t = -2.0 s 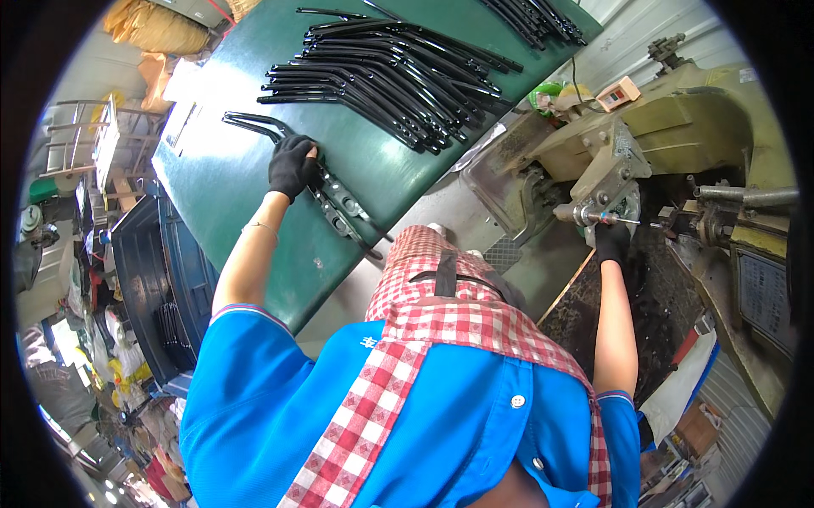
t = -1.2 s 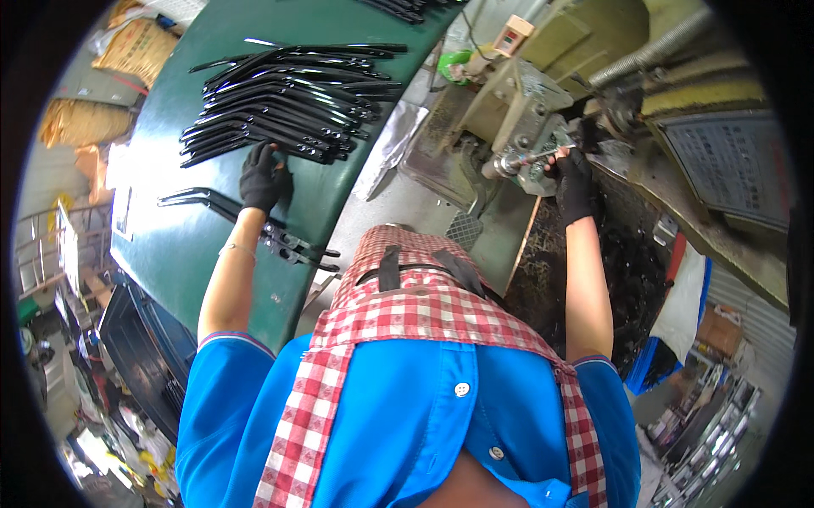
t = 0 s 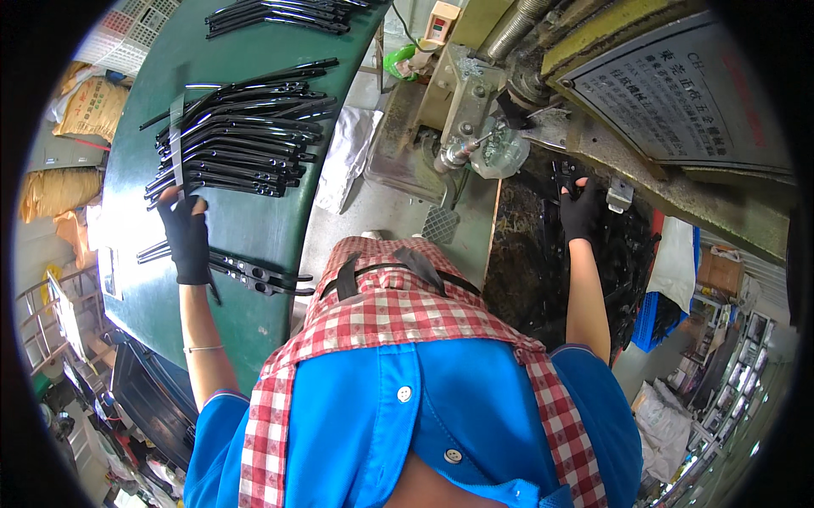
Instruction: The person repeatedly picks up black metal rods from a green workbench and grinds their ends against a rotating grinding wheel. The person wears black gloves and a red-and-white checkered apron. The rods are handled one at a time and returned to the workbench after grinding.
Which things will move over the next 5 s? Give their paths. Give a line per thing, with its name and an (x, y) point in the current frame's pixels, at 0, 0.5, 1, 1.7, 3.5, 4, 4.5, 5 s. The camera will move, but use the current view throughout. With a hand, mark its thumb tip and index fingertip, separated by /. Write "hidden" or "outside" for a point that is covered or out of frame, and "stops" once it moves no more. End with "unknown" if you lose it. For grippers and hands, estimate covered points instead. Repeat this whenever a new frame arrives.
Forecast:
bent black metal rod: (181, 190) (321, 186) (325, 192) (350, 169) (376, 110) (195, 234) (221, 245) (221, 245)
black wiper arm head: (567, 178) (508, 197) (497, 210) (510, 179) (521, 131) (265, 252) (266, 260) (266, 260)
left hand: (198, 200)/(180, 188) (280, 197)/(268, 198) (300, 192)/(283, 196) (320, 171)/(307, 177) (411, 126)/(433, 108) (221, 228)/(223, 216) (236, 206)/(232, 187) (228, 203)/(225, 181)
right hand: (565, 185)/(577, 181) (505, 218)/(507, 190) (483, 232)/(503, 210) (501, 200)/(520, 171) (485, 152)/(497, 143) (496, 148)/(504, 152) (504, 135)/(504, 140) (497, 127)/(499, 128)

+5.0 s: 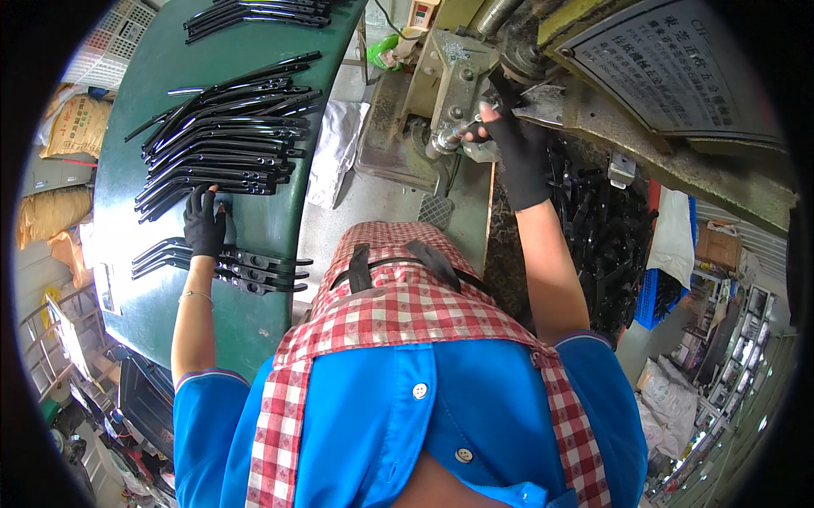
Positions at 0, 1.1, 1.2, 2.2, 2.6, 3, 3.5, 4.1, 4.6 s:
bent black metal rod: (206, 185) (326, 174) (328, 175) (368, 136) (383, 87) (378, 83) (367, 91) (268, 183) (205, 238)
black wiper arm head: hidden (499, 200) (498, 197) (510, 157) (512, 131) (506, 135) (494, 139) (420, 179) (268, 246)
left hand: (218, 208)/(214, 186) (371, 189)/(351, 171) (375, 191)/(352, 173) (408, 151)/(383, 135) (415, 111)/(395, 98) (421, 109)/(409, 89) (405, 112)/(402, 91) (328, 184)/(339, 171) (210, 219)/(205, 202)
right hand: (488, 109)/(490, 110) (496, 218)/(498, 192) (494, 214)/(504, 186) (500, 177)/(517, 150) (494, 150)/(512, 131) (491, 149)/(517, 126) (480, 136)/(490, 133) (480, 132)/(494, 131) (497, 124)/(498, 126)

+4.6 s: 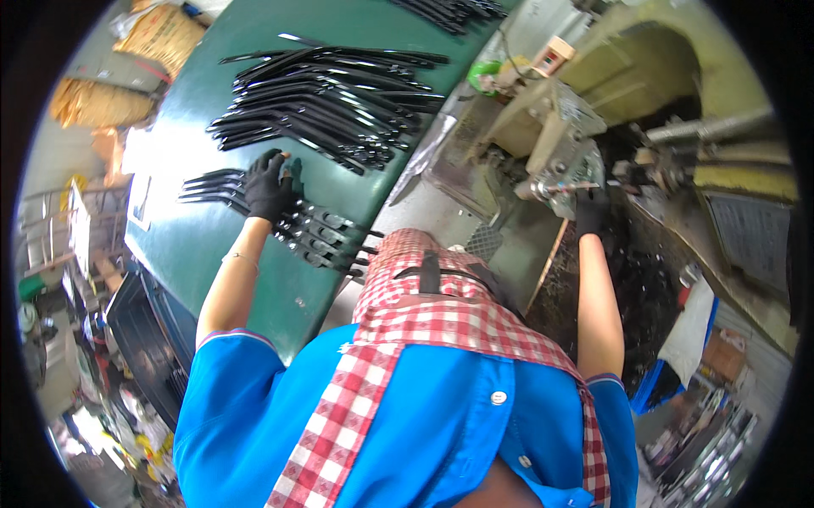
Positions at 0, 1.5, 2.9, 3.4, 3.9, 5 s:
bent black metal rod: (272, 190) (307, 197) stops
bent black metal rod: hidden (489, 167) (502, 163) (525, 124) (526, 121) (505, 124)
black wiper arm head: hidden (576, 238) (586, 214) (594, 195) (593, 202) (595, 203)
left hand: (282, 174)/(282, 156) (503, 189)/(482, 165) (514, 185)/(493, 165) (534, 155)/(514, 130) (537, 153)/(522, 131) (522, 150)/(534, 132)
right hand: (579, 183)/(578, 184) (575, 253)/(588, 233) (586, 230)/(604, 210) (590, 212)/(604, 198) (580, 217)/(594, 205) (556, 178)/(570, 164)

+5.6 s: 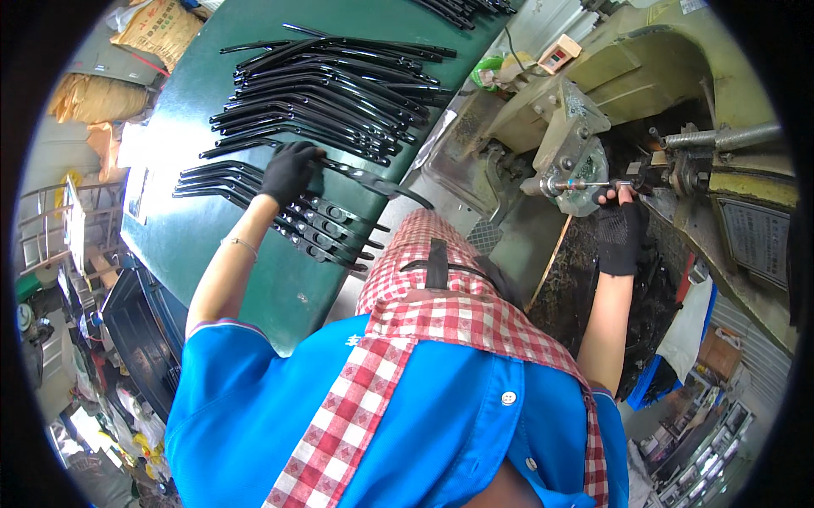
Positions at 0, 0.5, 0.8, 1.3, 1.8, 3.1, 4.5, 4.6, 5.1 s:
bent black metal rod: (305, 156) (333, 186) stops
black wiper arm head: (384, 188) (360, 206) stops
bent black metal rod: hidden (312, 142) (324, 129) (599, 195) (584, 188) (482, 157) (545, 123) (551, 124) (555, 127)
black wiper arm head: hidden hidden (621, 276) (633, 253) (608, 237) (593, 244) (603, 202) (603, 203) (607, 208)
left hand: (310, 166)/(322, 156) (306, 157)/(319, 141) (314, 140)/(328, 129) (523, 193)/(525, 171) (510, 187)/(513, 168) (410, 139)/(382, 137) (499, 102)/(497, 89) (506, 107)/(505, 96) (514, 127)/(522, 107)
right hand: (619, 187)/(616, 182) (586, 198)/(590, 195) (608, 279)/(619, 282) (664, 268)/(660, 255) (650, 251)/(637, 244) (584, 261)/(601, 252) (589, 211)/(609, 199) (594, 214)/(615, 200) (566, 200)/(572, 192)

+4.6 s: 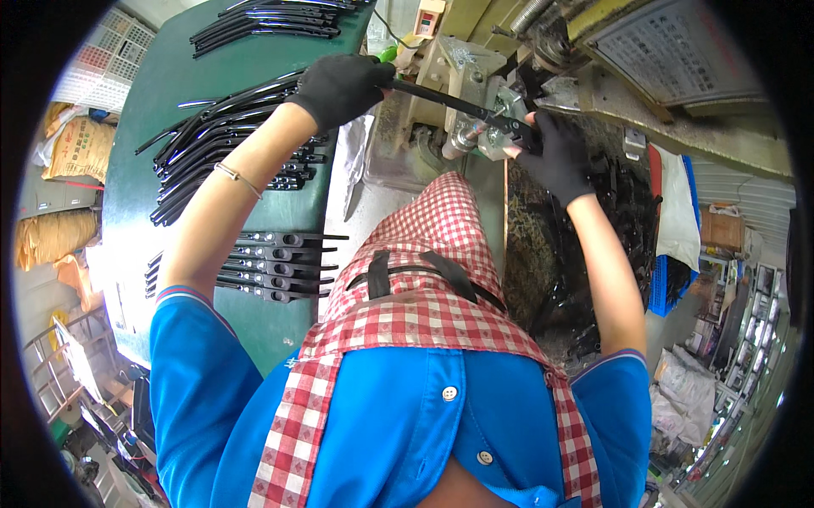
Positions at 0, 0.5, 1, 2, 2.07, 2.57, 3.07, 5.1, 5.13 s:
bent black metal rod: (388, 84) (387, 90) (303, 176) (254, 222) stops
black wiper arm head: (521, 132) (522, 133) (453, 172) (291, 228) stops
bent black metal rod: hidden hidden hidden (226, 189) (226, 189) (219, 184) (321, 139) (397, 81) (396, 81)
black wiper arm head: hidden hidden hidden hidden hidden (570, 175) (561, 170) (521, 124) (521, 124)
left hand: (381, 90)/(376, 81) (397, 104)/(396, 83) (361, 173)/(375, 156) (231, 196)/(236, 173) (231, 196)/(236, 173) (218, 184)/(225, 167) (326, 150)/(337, 130) (434, 98)/(424, 84) (434, 100)/(426, 85)
right hand: (516, 147)/(531, 123) (492, 148)/(495, 138) (496, 130)/(498, 126) (498, 110)/(498, 108) (495, 108)/(494, 107) (568, 179)/(580, 177) (554, 176)/(571, 168) (509, 145)/(523, 126) (508, 144)/(523, 126)

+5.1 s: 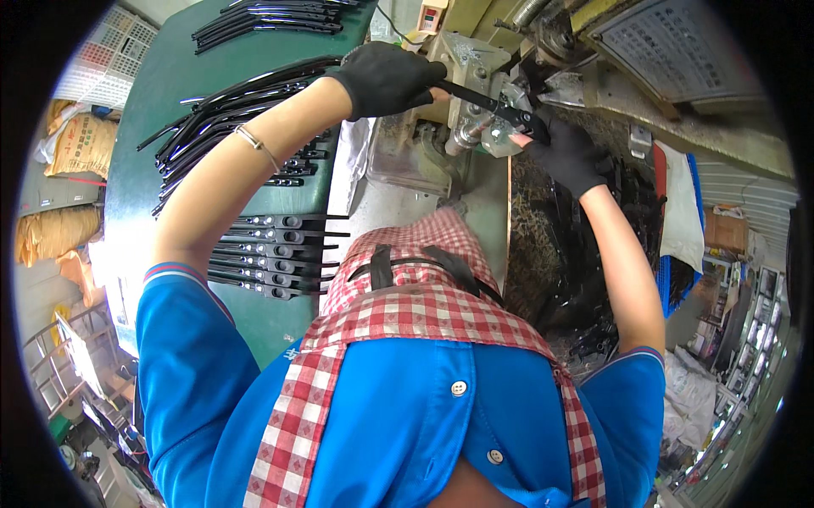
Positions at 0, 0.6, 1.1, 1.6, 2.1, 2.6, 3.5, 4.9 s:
bent black metal rod: (401, 76) (399, 87) (396, 88) (226, 209) (250, 205) stops
black wiper arm head: (528, 123) (528, 133) (539, 104) (304, 205) stops
bent black metal rod: hidden hidden hidden hidden (234, 186) (236, 158) (364, 125) (408, 79)
black wiper arm head: hidden hidden hidden hidden hidden (584, 187) (515, 163) (520, 126)
left hand: (439, 96)/(432, 81) (424, 105)/(424, 94) (434, 109)/(453, 90) (248, 209)/(249, 193) (241, 193)/(242, 174) (248, 156)/(256, 139) (415, 148)/(384, 128) (441, 103)/(434, 84)
right hand: (514, 142)/(530, 125) (486, 189)/(489, 175) (495, 130)/(502, 126) (512, 117)/(512, 118) (503, 117)/(506, 112) (576, 202)/(589, 202) (532, 165)/(538, 167) (533, 125)/(543, 126)

